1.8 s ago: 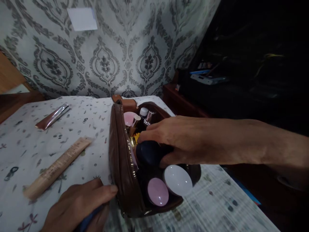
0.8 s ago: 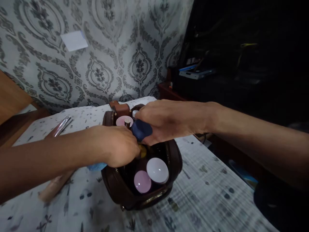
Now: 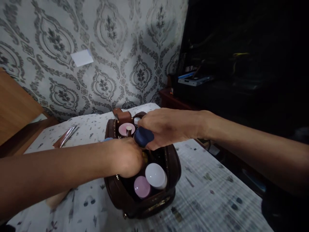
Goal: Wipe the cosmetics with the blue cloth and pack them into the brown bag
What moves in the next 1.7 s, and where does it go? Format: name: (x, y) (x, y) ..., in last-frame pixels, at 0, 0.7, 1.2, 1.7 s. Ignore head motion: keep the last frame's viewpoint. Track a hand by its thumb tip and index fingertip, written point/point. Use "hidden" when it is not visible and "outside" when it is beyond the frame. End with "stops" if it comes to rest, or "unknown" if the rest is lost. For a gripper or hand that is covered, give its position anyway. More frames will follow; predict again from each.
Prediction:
jar with dark blue lid: (143, 137) (146, 137) (146, 138) (134, 146)
blue cloth: (108, 140) (103, 158) (99, 175) (88, 174)
left hand: (128, 164)/(126, 172) (127, 163)/(128, 169) (122, 150)/(123, 154) (115, 132)/(112, 141)
right hand: (148, 146)/(149, 138) (151, 147)/(151, 137) (148, 147)/(149, 138) (138, 153)/(140, 146)

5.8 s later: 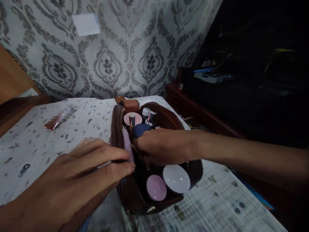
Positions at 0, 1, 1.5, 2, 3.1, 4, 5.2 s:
blue cloth: (85, 225) (79, 195) (35, 145) hidden outside (14, 223) outside
shiny metallic tube: (59, 118) (59, 118) (59, 118) hidden (50, 216) (46, 222) (59, 231)
left hand: (107, 177)/(136, 169) (82, 198)/(87, 176) (41, 142)/(48, 137) unknown
right hand: (146, 158)/(143, 158) (221, 221)/(195, 199) outside (75, 222)/(69, 227) (55, 224)/(71, 189) outside/(67, 208) outside/(61, 216)

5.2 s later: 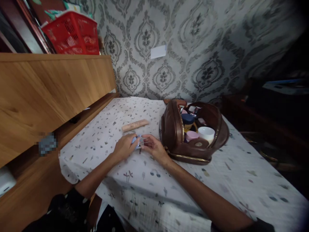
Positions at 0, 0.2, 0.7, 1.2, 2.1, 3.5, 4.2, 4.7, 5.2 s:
blue cloth: (135, 140) (124, 142) (127, 139) (131, 141) (135, 144) (133, 141) (135, 142) (136, 145) (138, 146)
shiny metallic tube: (140, 143) (132, 144) (134, 141) (134, 143) (137, 142) (138, 142) (137, 143) (139, 144) (143, 145)
left hand: (138, 137)/(136, 142) (129, 135)/(126, 143) (132, 133)/(129, 139) (138, 133)/(135, 141) (135, 150)/(134, 145) (136, 147)/(134, 140) (136, 147)/(135, 142) (136, 148)/(137, 143) (140, 148)/(141, 140)
right hand: (139, 147)/(141, 138) (139, 147)/(141, 139) (140, 144)/(141, 138) (140, 144)/(140, 139) (140, 143)/(142, 142) (140, 145)/(140, 135) (140, 143)/(142, 138) (141, 142)/(142, 143) (141, 143)/(146, 144)

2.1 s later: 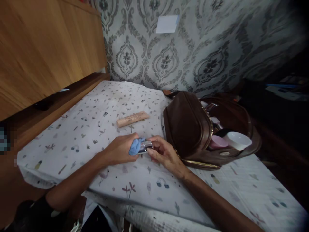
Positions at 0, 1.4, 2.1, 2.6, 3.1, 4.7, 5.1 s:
blue cloth: (136, 146) (134, 143) (136, 143) (137, 146) (141, 150) (218, 79) (199, 96)
shiny metallic tube: (143, 148) (143, 144) (142, 146) (144, 148) (149, 151) (239, 156) (267, 131)
left hand: (136, 154)/(135, 148) (137, 151)/(135, 141) (136, 150)/(136, 144) (137, 151)/(137, 144) (144, 153)/(146, 141) (251, 66)/(215, 82) (231, 87)/(198, 94)
right hand: (148, 150)/(147, 144) (146, 150)/(145, 135) (147, 149)/(146, 139) (149, 148)/(147, 145) (151, 151)/(152, 148) (254, 226)/(256, 188) outside

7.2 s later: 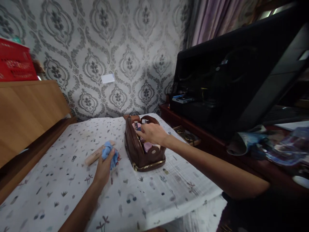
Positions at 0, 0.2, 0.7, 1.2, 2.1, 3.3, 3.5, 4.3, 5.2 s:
blue cloth: (109, 154) (108, 156) (108, 158) (110, 158) (110, 158) (99, 155) (105, 156) (113, 159) (102, 154)
beige cosmetic tube: (97, 155) (97, 155) (97, 155) (97, 155) (97, 155) (103, 149) (108, 150) (107, 154) (106, 161)
left hand: (116, 147)/(116, 152) (115, 149)/(114, 154) (116, 150)/(114, 155) (117, 152)/(115, 157) (117, 151)/(116, 157) (97, 156)/(98, 155) (109, 156)/(107, 160) (117, 158)/(116, 159) (103, 152)/(103, 154)
right hand: (138, 131)/(142, 132) (139, 129)/(142, 133) (136, 133)/(138, 127) (137, 137)/(140, 128) (137, 135)/(138, 128) (110, 162)/(107, 158) (111, 159)/(110, 155) (111, 169)/(115, 154) (113, 165)/(113, 159)

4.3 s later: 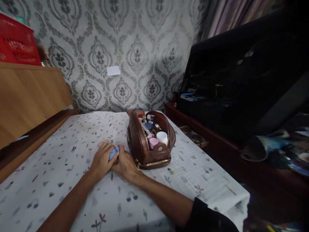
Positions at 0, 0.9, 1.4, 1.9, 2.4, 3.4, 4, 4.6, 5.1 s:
blue cloth: (113, 153) (103, 147) (104, 146) (112, 149) (105, 144) (113, 151) (113, 149) (105, 155) (100, 156)
beige cosmetic tube: (108, 147) (107, 154) (107, 154) (107, 155) (107, 152) (101, 155) (102, 154) (109, 158) (104, 159)
left hand: (118, 152)/(117, 154) (104, 145)/(104, 147) (106, 143)/(103, 147) (114, 149)/(112, 145) (104, 142)/(103, 143) (115, 150)/(115, 149) (111, 148)/(109, 149) (107, 160)/(106, 150) (101, 158)/(100, 155)
right hand: (111, 163)/(116, 148) (113, 159)/(113, 153) (112, 156)/(115, 145) (113, 151)/(115, 154) (111, 154)/(114, 152) (114, 149)/(114, 155) (110, 151)/(114, 155) (110, 150)/(115, 158) (110, 164)/(106, 154)

